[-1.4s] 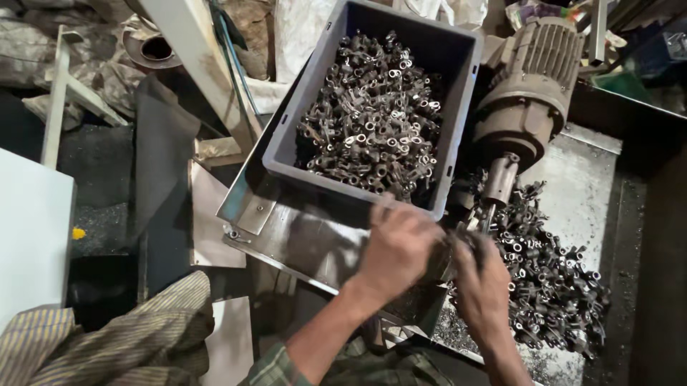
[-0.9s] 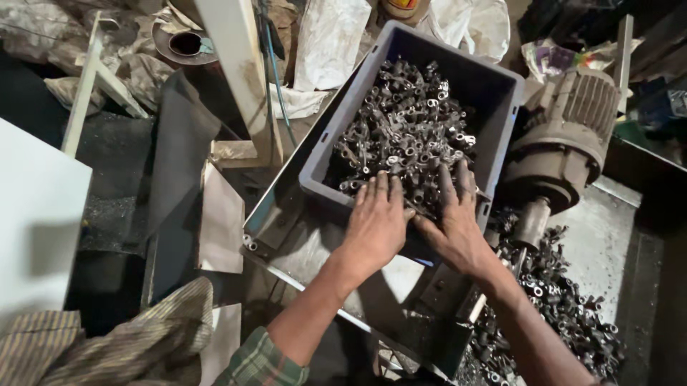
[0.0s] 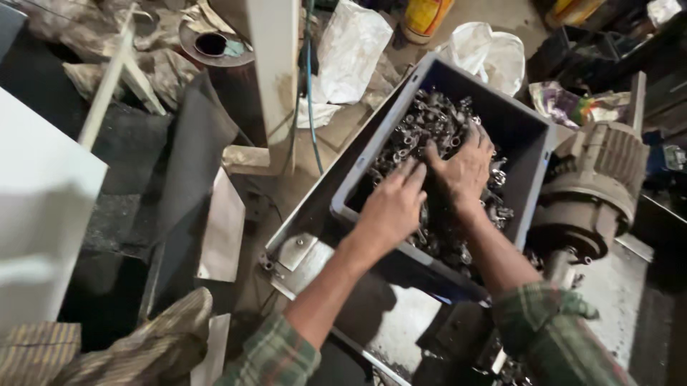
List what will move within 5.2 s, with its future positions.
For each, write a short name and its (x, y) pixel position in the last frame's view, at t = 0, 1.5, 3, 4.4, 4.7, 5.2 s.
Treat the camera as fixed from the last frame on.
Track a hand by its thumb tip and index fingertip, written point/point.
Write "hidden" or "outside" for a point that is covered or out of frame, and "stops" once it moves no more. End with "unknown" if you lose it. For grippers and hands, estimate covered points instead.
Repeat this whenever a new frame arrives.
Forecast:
heap of small metal rocker arms: (438, 172) (446, 178) (472, 194) stops
left hand: (430, 189)/(427, 158) (457, 164)/(450, 128) (483, 269)/(480, 241) (499, 331)/(506, 323) (500, 327)/(509, 320) (500, 321)/(503, 311)
right hand: (429, 143)/(473, 116) (485, 125)/(512, 99) (542, 328)/(529, 293) (519, 328)/(492, 347) (523, 313)/(494, 330) (522, 311)/(490, 319)

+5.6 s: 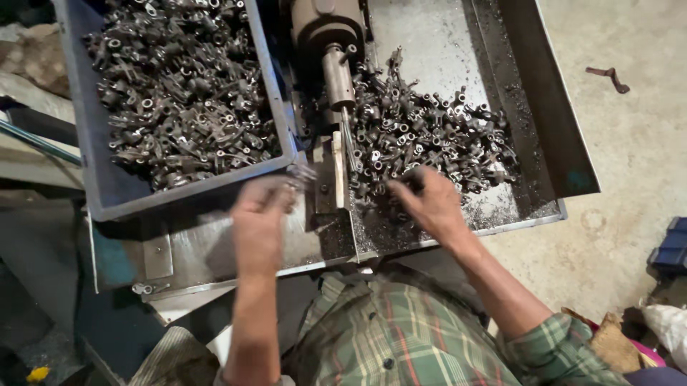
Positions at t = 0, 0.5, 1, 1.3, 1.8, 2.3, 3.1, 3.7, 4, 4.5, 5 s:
small metal rocker arm: hidden (415, 167) (363, 189) (359, 177) (357, 167) (353, 158) (353, 184) hidden hidden hidden hidden
small metal rocker arm: hidden hidden hidden hidden hidden hidden hidden hidden (366, 197) (355, 180) (354, 174)
left hand: (285, 186)/(287, 183) (302, 192)/(307, 184) (355, 208)/(343, 182) (347, 189)/(342, 174) (343, 177)/(335, 155) (340, 172)/(335, 152) (339, 190)/(337, 177) (277, 177)/(270, 162) (358, 211)/(351, 188) (345, 189)/(344, 173) (342, 183)/(342, 169)
right hand: (392, 185)/(405, 187) (405, 164)/(416, 162) (389, 185)/(381, 171) (379, 172)/(373, 161) (375, 165)/(372, 151) (377, 158)/(369, 143) (362, 205)/(369, 170) (436, 169)/(436, 148) (387, 204)/(379, 184) (372, 179)/(364, 167) (371, 174)/(369, 162)

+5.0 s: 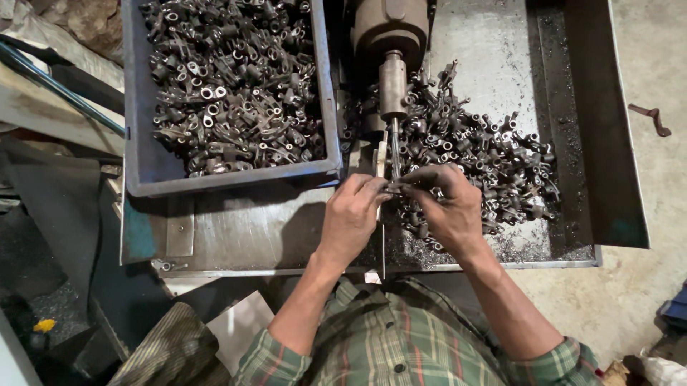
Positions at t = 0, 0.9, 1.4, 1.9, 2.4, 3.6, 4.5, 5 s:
small metal rocker arm: (394, 187) (391, 178) (384, 176) (273, 169) hidden hidden hidden hidden
small metal rocker arm: hidden hidden hidden hidden (510, 167) (391, 181) (383, 169) (378, 211)
left hand: (380, 194)/(382, 180) (379, 186)/(379, 172) (375, 183)/(375, 167) (277, 175)/(276, 167) (342, 209)/(338, 195) (374, 188)/(377, 173) (373, 178)/(376, 159) (362, 220)/(364, 205)
right hand: (411, 189)/(411, 177) (408, 179)/(409, 168) (398, 182)/(402, 165) (475, 176)/(489, 154) (499, 169)/(506, 161) (404, 185)/(404, 174) (392, 178)/(401, 160) (420, 204)/(417, 185)

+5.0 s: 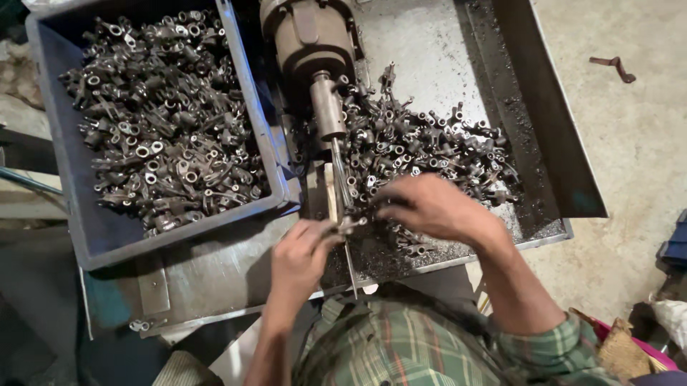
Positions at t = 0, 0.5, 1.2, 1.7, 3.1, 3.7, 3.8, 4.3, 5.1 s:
small metal rocker arm: hidden hidden (353, 206) (350, 206) (349, 194) (340, 193) (339, 195) (167, 192) hidden
left hand: (333, 238)/(331, 223) (272, 220)/(266, 205) (339, 220)/(336, 206) (337, 215)/(335, 202) (335, 204)/(333, 189) (329, 203)/(326, 187) (328, 205)/(325, 189) (198, 214)/(195, 204) (350, 246)/(344, 231)
right hand: (386, 211)/(381, 192) (433, 174)/(430, 160) (373, 204)/(367, 189) (367, 205)/(365, 193) (371, 193)/(362, 182) (354, 207)/(356, 177) (354, 213)/(355, 176) (435, 207)/(433, 189) (424, 202)/(432, 187)

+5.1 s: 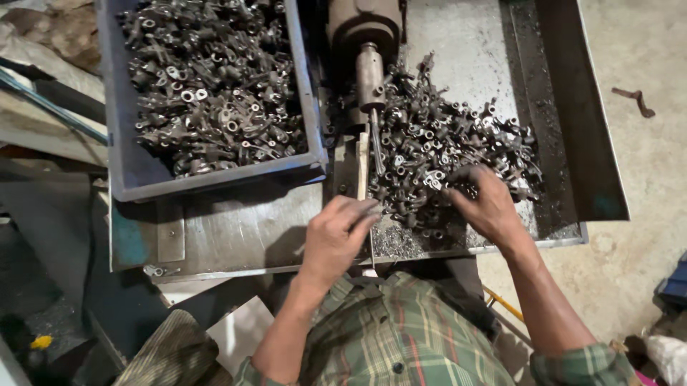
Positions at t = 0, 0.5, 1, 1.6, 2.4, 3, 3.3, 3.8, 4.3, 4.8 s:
small metal rocker arm: (455, 187) (382, 192) (380, 181) (382, 179) (386, 173) (383, 161) (378, 162) (236, 143) hidden hidden
small metal rocker arm: hidden hidden hidden hidden hidden hidden hidden (441, 234) (441, 233) (387, 205)
left hand: (376, 217)/(372, 202) (367, 202)/(368, 187) (365, 191)/(368, 175) (370, 187)/(366, 168) (370, 175)/(362, 159) (364, 167)/(364, 155) (363, 170)/(361, 156) (241, 156)/(234, 141) (331, 203)/(330, 192) (378, 217)/(373, 194)
right hand: (448, 191)/(456, 178) (393, 200)/(389, 183) (395, 186)/(393, 173) (394, 183)/(398, 158) (400, 176)/(403, 163) (410, 167)/(400, 154) (396, 167)/(394, 152) (446, 239)/(449, 223) (446, 242)/(449, 234) (409, 208)/(403, 201)

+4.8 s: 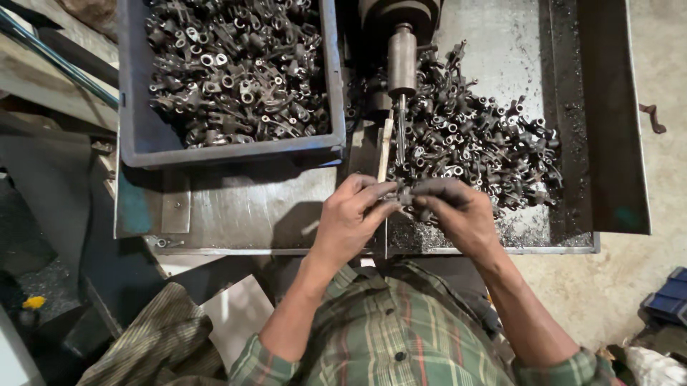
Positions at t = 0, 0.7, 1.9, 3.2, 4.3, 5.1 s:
small metal rocker arm: (404, 196) (399, 174) (398, 149) hidden hidden hidden
small metal rocker arm: hidden hidden hidden (404, 183) (398, 155) (393, 183)
left hand: (395, 207)/(392, 183) (382, 182)/(387, 161) (388, 164)/(382, 144) (393, 199)/(391, 175) (379, 166)/(385, 146) (379, 191)/(377, 177)
right hand: (424, 201)/(418, 193) (414, 174)/(416, 165) (413, 150)/(415, 140) (423, 189)/(420, 179) (416, 159)/(413, 147) (415, 184)/(410, 178)

